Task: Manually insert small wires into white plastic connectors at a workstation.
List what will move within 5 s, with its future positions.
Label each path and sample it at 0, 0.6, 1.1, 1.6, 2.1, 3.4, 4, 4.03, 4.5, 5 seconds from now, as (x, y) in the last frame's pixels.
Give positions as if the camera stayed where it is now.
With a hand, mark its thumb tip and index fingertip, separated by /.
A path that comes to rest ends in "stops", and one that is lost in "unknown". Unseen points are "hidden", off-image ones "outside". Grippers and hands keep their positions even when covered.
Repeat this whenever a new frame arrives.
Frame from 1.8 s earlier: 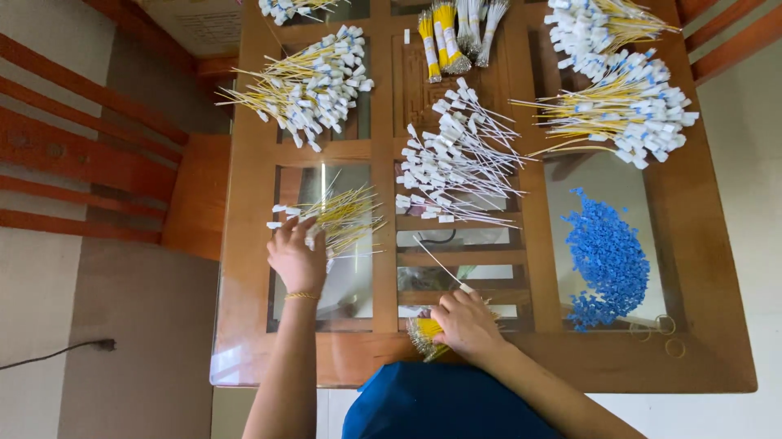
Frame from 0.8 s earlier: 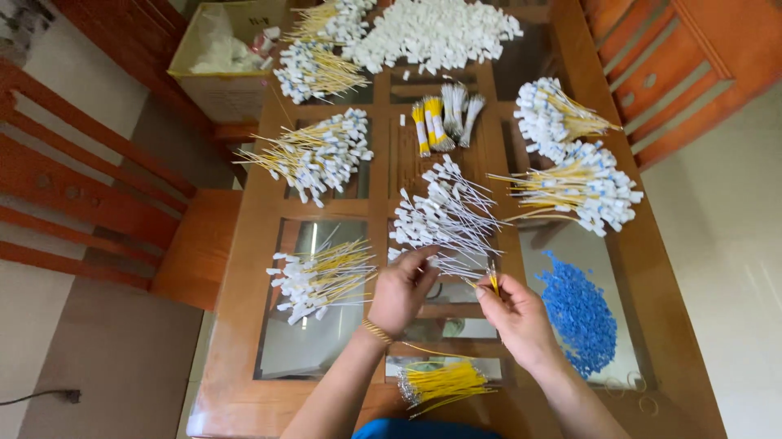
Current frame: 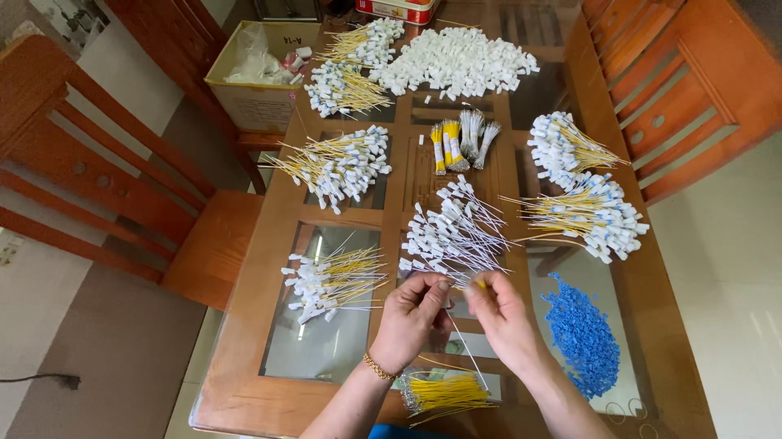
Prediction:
white connector with white wire: (447, 302) (443, 288) (448, 295) (443, 302) (312, 273) hidden hidden hidden hidden hidden
small bunch of yellow wires: (481, 284) (487, 298) (478, 302) (464, 304) (503, 277) (481, 287) (496, 315) (497, 316) (505, 321) (492, 319)
white connector with white wire: hidden hidden hidden hidden hidden (450, 288) (453, 301) (455, 302) (461, 309) (459, 315)
left hand: (443, 289)/(449, 286) (427, 281)/(434, 276) (435, 289)/(438, 286) (431, 296)/(431, 294) (328, 271)/(318, 266) (446, 301)/(439, 290) (438, 300)/(443, 288) (439, 301)/(444, 289) (449, 311)/(451, 296) (446, 316)/(449, 299)
right hand: (468, 295)/(465, 287) (468, 307)/(468, 295) (467, 309)/(461, 300) (456, 307)/(458, 300) (498, 282)/(497, 283) (473, 294)/(472, 283) (481, 318)/(485, 310) (482, 319)/(486, 311) (490, 323)/(494, 314) (478, 326)/(480, 320)

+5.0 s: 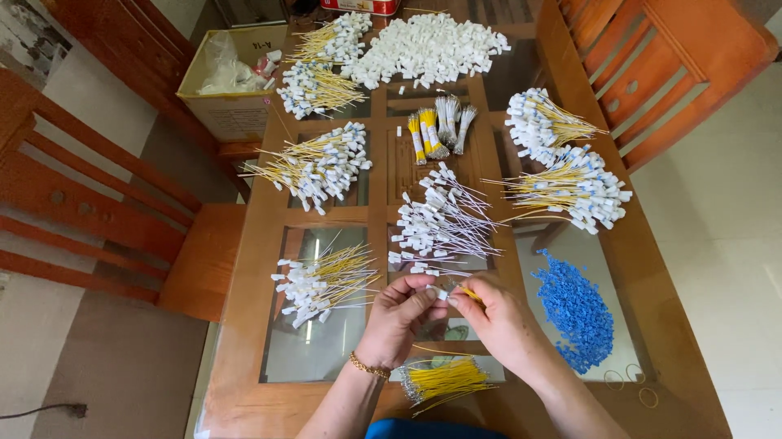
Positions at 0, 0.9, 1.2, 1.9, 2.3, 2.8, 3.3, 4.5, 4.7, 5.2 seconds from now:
small bunch of yellow wires: (470, 294) (468, 270) (506, 263) (486, 277) (484, 277) (468, 287) (473, 285) (468, 286) (459, 287) (455, 274)
white connector with white wire: (441, 294) (382, 277) (301, 275) hidden hidden hidden hidden hidden hidden hidden
white connector with white wire: hidden hidden hidden (400, 252) (408, 246) (436, 288) (433, 286) (432, 290) (434, 292) (382, 285)
left hand: (428, 296)/(430, 279) (371, 279)/(371, 274) (313, 276)/(307, 269) (402, 261)/(399, 253) (415, 253)/(416, 249) (436, 291)/(438, 287) (420, 289)/(426, 277) (419, 289)/(426, 279) (421, 291)/(427, 283) (372, 288)/(374, 281)
right hand: (458, 302)/(460, 296) (462, 277)/(455, 274) (502, 273)/(500, 274) (476, 287)/(473, 289) (468, 286)/(468, 282) (453, 296)/(452, 291) (460, 295)/(456, 288) (455, 295)/(458, 297) (451, 296)/(451, 290) (456, 283)/(447, 280)

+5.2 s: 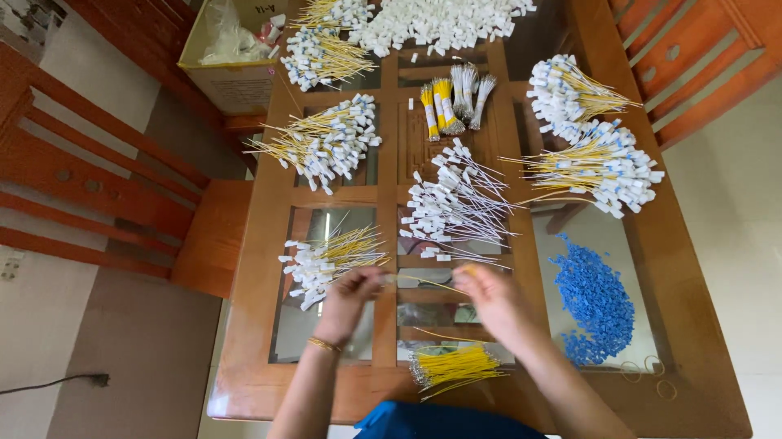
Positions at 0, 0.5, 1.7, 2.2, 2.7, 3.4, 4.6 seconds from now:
small bunch of yellow wires: (467, 270) (504, 262) (481, 284) (493, 282) (491, 285) (473, 292) (496, 276)
white connector with white wire: hidden hidden (445, 280) (444, 287) (444, 285) (449, 296) hidden
left hand: (379, 282)/(381, 275) (396, 250)/(398, 240) (447, 284)/(450, 284) (437, 285)/(442, 273) (436, 284)/(446, 276) (438, 289)/(446, 288) (409, 259)/(406, 248)
right hand: (467, 279)/(458, 275) (502, 270)/(502, 268) (459, 287)/(459, 290) (472, 297)/(468, 292) (474, 300)/(472, 292) (465, 301)/(465, 298) (480, 282)/(481, 280)

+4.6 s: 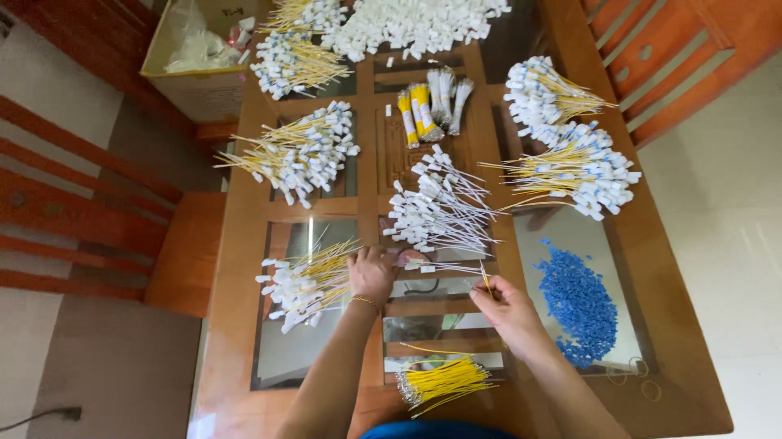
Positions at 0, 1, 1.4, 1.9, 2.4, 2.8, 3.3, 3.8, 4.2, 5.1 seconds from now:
small bunch of yellow wires: (487, 285) (464, 306) (457, 306) (448, 313) (491, 263) (485, 283) (485, 279) (469, 290) (467, 307) (457, 308)
white connector with white wire: (396, 261) (422, 303) (425, 305) (430, 318) (297, 279) hidden hidden hidden hidden hidden
white connector with white wire: (413, 265) (413, 265) (413, 265) (413, 265) (413, 265) (414, 258) (413, 268) (414, 292) (434, 313) (438, 322)
left hand: (398, 269)/(395, 258) (410, 307)/(418, 291) (413, 308)/(421, 292) (419, 317)/(424, 306) (311, 277)/(307, 269) (413, 262)/(417, 252) (415, 277)/(414, 270) (416, 294)/(414, 279) (419, 305)/(427, 292) (427, 314)/(434, 303)
right hand: (472, 293)/(472, 290) (451, 316)/(449, 311) (451, 316)/(443, 307) (444, 321)/(444, 319) (498, 277)/(496, 271) (481, 287)/(479, 284) (466, 284)/(461, 278) (450, 295)/(445, 295) (464, 306)/(463, 305) (456, 317)/(456, 319)

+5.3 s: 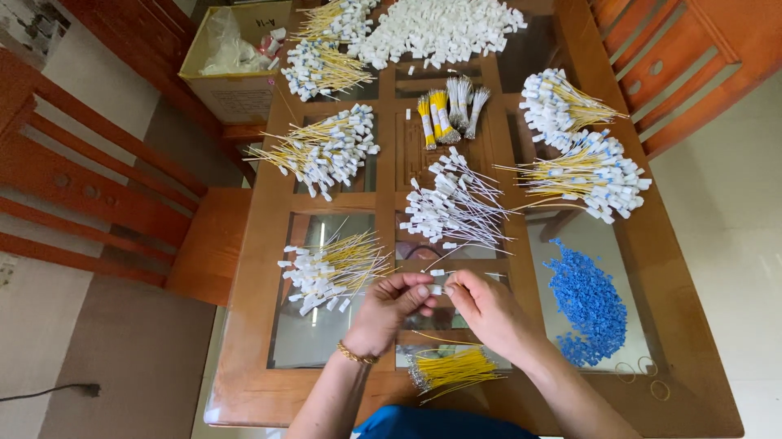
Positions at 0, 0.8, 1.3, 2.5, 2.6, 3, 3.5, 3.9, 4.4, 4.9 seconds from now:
small bunch of yellow wires: (455, 285) (487, 282) (454, 276) (464, 291) (464, 292) hidden hidden hidden hidden hidden
white connector with white wire: hidden (426, 276) (426, 275) (442, 288) (444, 287) (442, 292) (325, 270) hidden hidden hidden
white connector with white wire: hidden hidden (444, 296) (444, 296) (444, 296) (444, 296) (444, 296) (440, 293) (431, 271) (444, 286)
yellow wire: hidden hidden hidden hidden hidden hidden (426, 332) (441, 319) (458, 274) (459, 291)
left hand: (422, 290)/(429, 280) (416, 285)/(410, 277) (430, 283)/(426, 275) (429, 287)/(432, 272) (430, 287)/(432, 272) (430, 291)/(432, 283) (334, 265)/(332, 258) (432, 300)/(428, 283) (438, 287)/(436, 276) (434, 286)/(436, 275)
right hand: (453, 291)/(451, 293) (486, 287)/(489, 286) (457, 278)/(454, 281) (467, 293)/(471, 293) (464, 293)/(469, 294) (456, 292)/(459, 295) (433, 334)/(438, 331) (448, 323)/(448, 322) (464, 277)/(462, 275) (463, 294)/(466, 298)

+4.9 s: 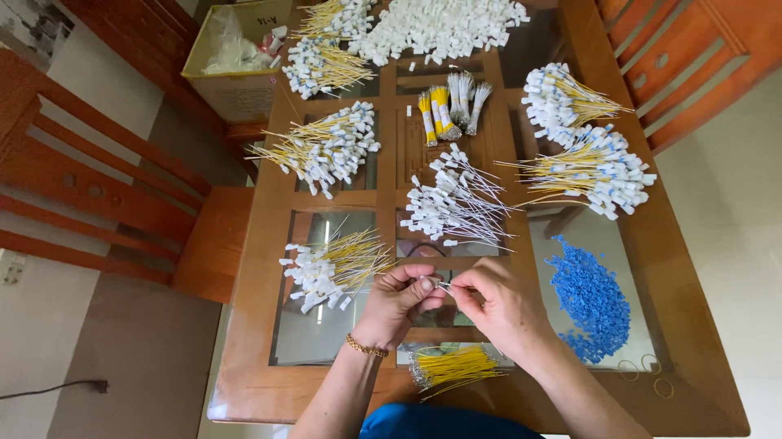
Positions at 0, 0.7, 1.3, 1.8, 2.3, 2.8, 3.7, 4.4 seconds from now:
white connector with white wire: (434, 282) (443, 289) (433, 285) (436, 287) (440, 296) (340, 254) hidden hidden
yellow wire: (451, 287) (452, 290) (452, 289) (451, 293) (450, 299) (361, 257) hidden hidden
white connector with white wire: (450, 243) (450, 243) (450, 243) (450, 243) (450, 243) (450, 243) (437, 231) (414, 273)
yellow wire: hidden hidden hidden hidden hidden hidden (424, 336) (437, 277)
left hand: (428, 281)/(430, 270) (431, 289)/(432, 279) (429, 287)/(432, 276) (427, 285)/(430, 275) (432, 291)/(435, 284) (347, 251)/(343, 254) (436, 247)/(441, 242) (412, 280)/(410, 274)
right hand: (456, 289)/(458, 294) (458, 292)/(462, 293) (459, 302)/(458, 298) (461, 299)/(463, 298) (454, 299)/(458, 300) (437, 312)/(438, 309) (443, 330)/(432, 321) (439, 281)/(433, 276)

